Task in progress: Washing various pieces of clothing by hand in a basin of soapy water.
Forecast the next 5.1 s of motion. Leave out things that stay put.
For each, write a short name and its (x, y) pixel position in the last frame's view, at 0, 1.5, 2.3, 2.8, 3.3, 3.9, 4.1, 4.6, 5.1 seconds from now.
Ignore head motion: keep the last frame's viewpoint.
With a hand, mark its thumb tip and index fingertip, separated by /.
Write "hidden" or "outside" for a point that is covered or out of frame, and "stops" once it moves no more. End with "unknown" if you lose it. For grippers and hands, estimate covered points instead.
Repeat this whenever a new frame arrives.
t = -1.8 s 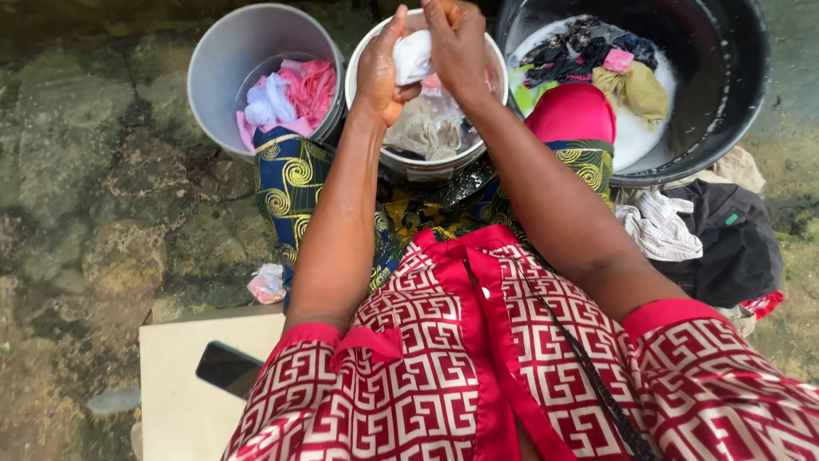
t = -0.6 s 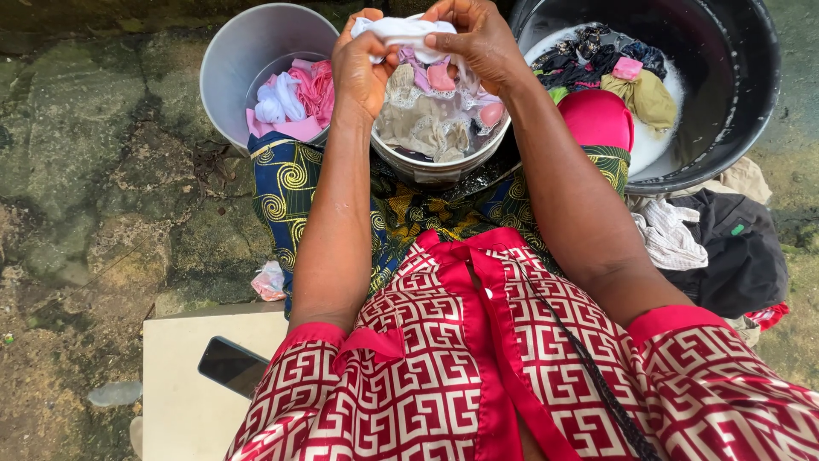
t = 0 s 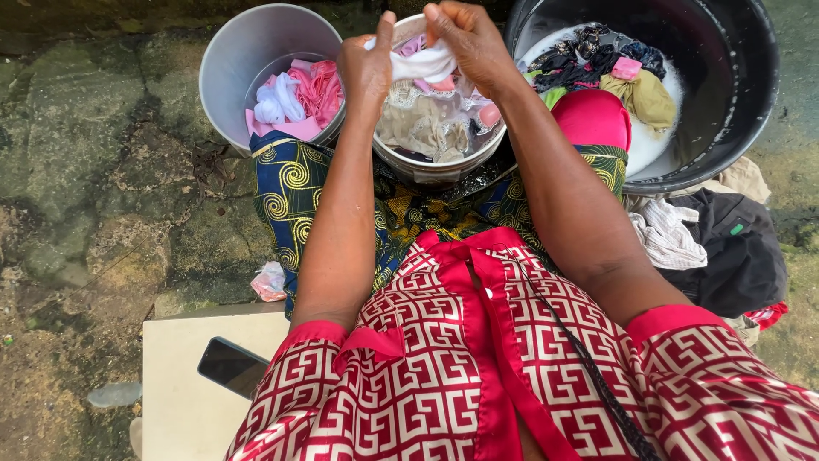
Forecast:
white sock: (416, 63) (420, 53) (436, 90) (445, 112) (437, 124) (428, 137) (438, 114) (437, 101) (435, 87)
left hand: (391, 18)/(395, 51) (397, 21)/(402, 45) (412, 42)/(414, 54) (439, 58)/(453, 71) (409, 58)/(417, 88) (419, 51)/(424, 69) (433, 52)/(450, 65) (417, 44)/(424, 69) (439, 37)/(452, 53)
right hand: (427, 15)/(430, 43) (437, 6)/(438, 9) (406, 38)/(420, 69) (426, 30)/(434, 27) (405, 68)/(425, 83) (412, 44)/(421, 78) (425, 19)/(426, 53) (406, 56)/(412, 47) outside/(452, 30)

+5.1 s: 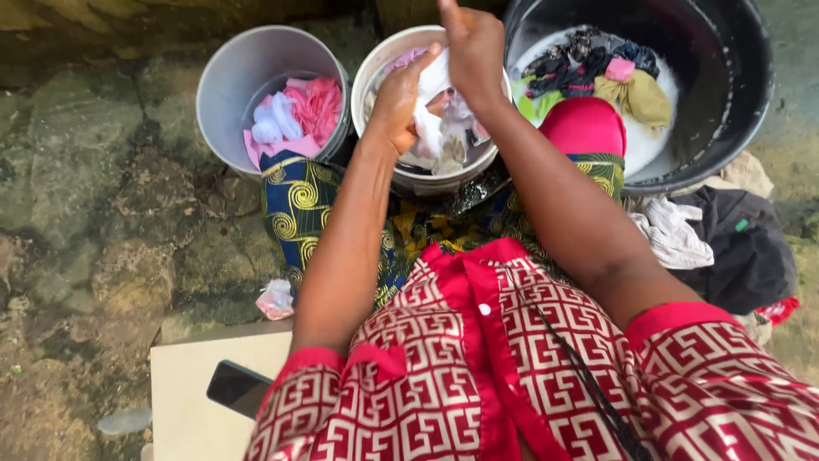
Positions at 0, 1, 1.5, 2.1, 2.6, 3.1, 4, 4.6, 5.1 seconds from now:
white sock: (431, 97) (409, 60) (406, 58) (426, 51) (400, 62) (409, 73) (418, 122) stops
left hand: (432, 49)/(446, 64) (378, 41)/(389, 56) (375, 47)/(380, 36) (421, 51)/(414, 59) (359, 26)/(376, 60) (380, 34)/(395, 52) (414, 64)/(429, 71) (416, 74)/(428, 77) (394, 72)/(410, 63)
right hand: (441, 6)/(446, 41) (435, 76)/(425, 33) (429, 77)/(422, 40) (431, 23)/(437, 29) (415, 57)/(402, 51) (420, 43)/(426, 53) (401, 47)/(415, 74) (400, 53)/(413, 87) (381, 89)/(402, 106)

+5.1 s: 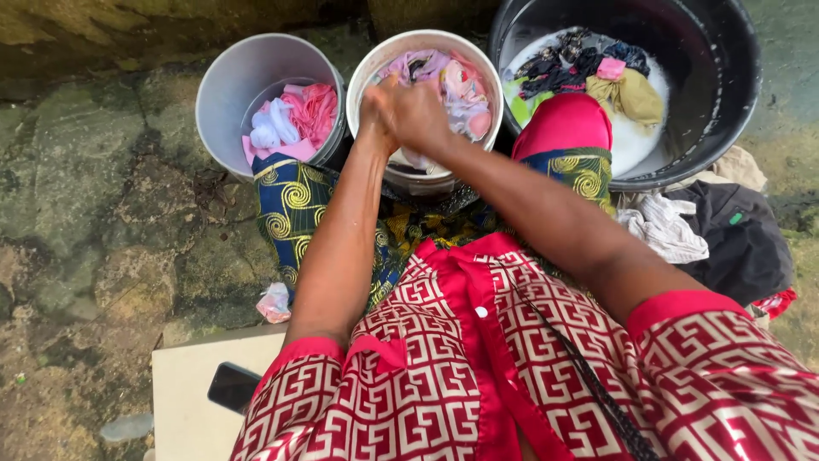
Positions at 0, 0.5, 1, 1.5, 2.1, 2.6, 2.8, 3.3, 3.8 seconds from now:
white sock: (411, 125) (411, 125) (402, 120) (394, 116) (413, 145) (412, 151) (417, 153) (413, 133) (421, 93)
left hand: (385, 78)/(400, 70) (410, 75)/(420, 84) (382, 76)/(394, 95) (376, 83)/(385, 98) (406, 128)/(397, 129) (392, 84)/(405, 86) (399, 82)/(407, 85) (414, 79)/(421, 84) (416, 61)/(428, 66)
right hand: (371, 94)/(393, 111) (395, 47)/(407, 75) (367, 99)/(377, 112) (405, 91)/(405, 94) (431, 122)/(444, 118) (377, 83)/(393, 102) (381, 82)/(391, 100) (388, 73)/(397, 89) (440, 30)/(439, 63)

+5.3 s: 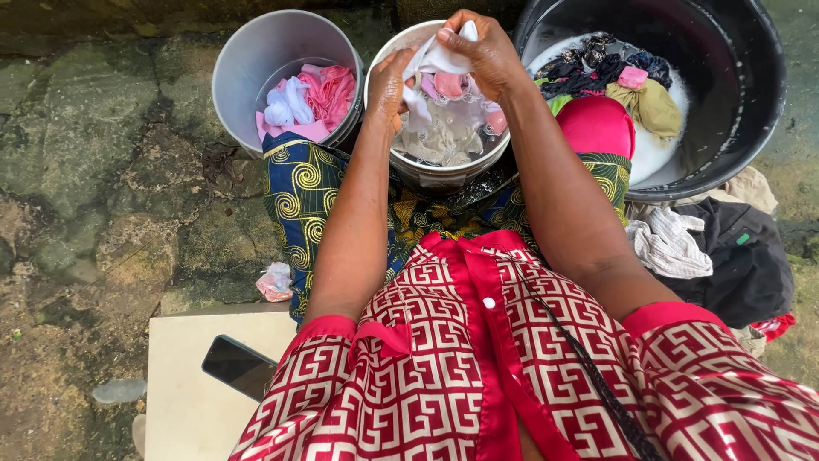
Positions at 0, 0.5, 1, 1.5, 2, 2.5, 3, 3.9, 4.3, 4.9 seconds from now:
white sock: (435, 59) (438, 64) (445, 53) (431, 57) (428, 64) (432, 117) (406, 111) (438, 135) (432, 136) (452, 91)
left hand: (413, 49)/(418, 54) (408, 47)/(422, 57) (422, 45)/(425, 53) (396, 28)/(408, 42) (395, 28)/(402, 59) (423, 52)/(442, 76) (402, 65)/(420, 70) (436, 77)/(442, 68) (418, 66)/(432, 75) (444, 70)/(458, 82)
right hand: (438, 36)/(444, 34) (451, 11)/(452, 22) (466, 4)/(465, 9) (448, 20)/(453, 33) (450, 18)/(451, 36) (416, 46)/(424, 63) (411, 96)/(421, 91) (420, 75)/(428, 77) (420, 79)/(425, 76) (480, 2)/(486, 26)

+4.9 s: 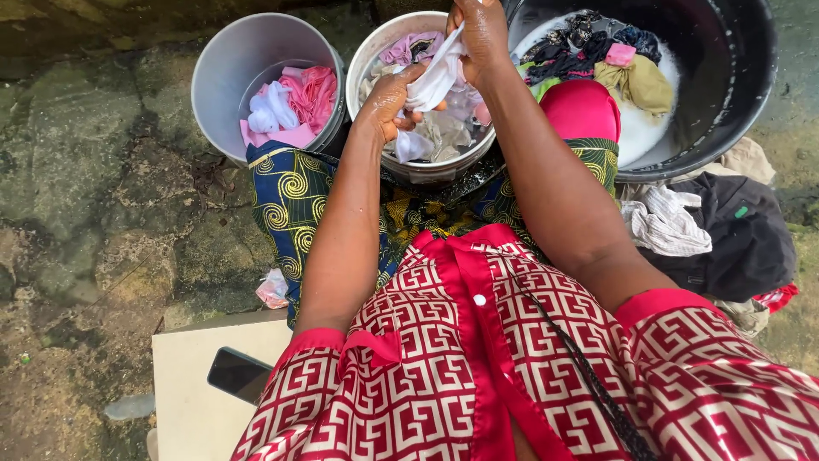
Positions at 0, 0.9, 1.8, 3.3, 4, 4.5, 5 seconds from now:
white sock: (433, 82) (400, 72) (420, 139) (427, 126) (417, 139) (398, 106) (415, 146)
left hand: (422, 61)/(438, 73) (368, 34)/(377, 62) (399, 73)/(413, 75) (410, 114)/(401, 106) (416, 70)/(426, 79) (367, 62)/(386, 63) (408, 127)/(413, 122)
right hand: outside/(461, 13) (405, 79)/(404, 73) (389, 63)/(403, 77) (442, 118)/(443, 110) (415, 44)/(410, 72) (400, 101)/(400, 88) (421, 136)/(424, 123)

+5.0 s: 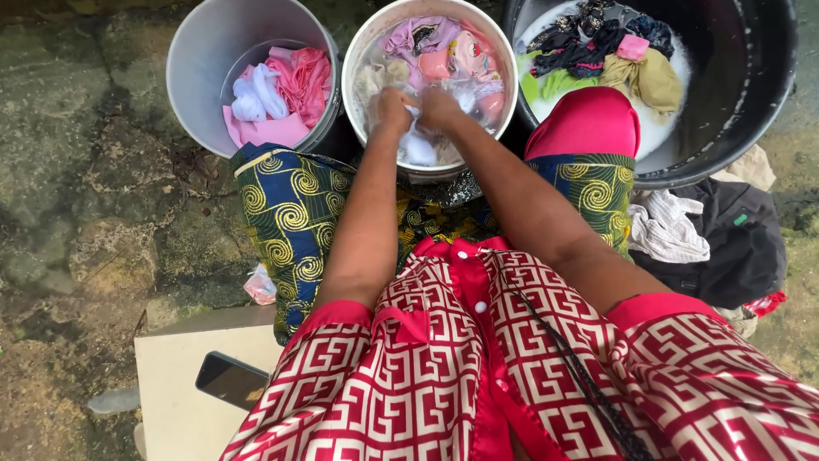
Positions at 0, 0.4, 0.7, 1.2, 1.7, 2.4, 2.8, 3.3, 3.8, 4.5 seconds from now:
white sock: (417, 134) (414, 130) (413, 94) (412, 51) (418, 52) (403, 25) (409, 40) (415, 54) (421, 66) hidden
left hand: (410, 114)/(416, 108) (403, 122)/(398, 112) (414, 55)/(397, 59) (415, 45)/(427, 50) (412, 29)/(435, 22) (424, 57)/(415, 61) (426, 31)/(427, 84) (446, 44)/(418, 72) (416, 32)/(410, 46) (325, 35)/(323, 39)
right hand: (423, 123)/(426, 110) (427, 132)/(428, 132) (402, 80)/(405, 79) outside outside (435, 79)/(410, 8) (428, 80)/(427, 45) (409, 97)/(412, 82) (400, 99)/(399, 63) (430, 44)/(440, 21)

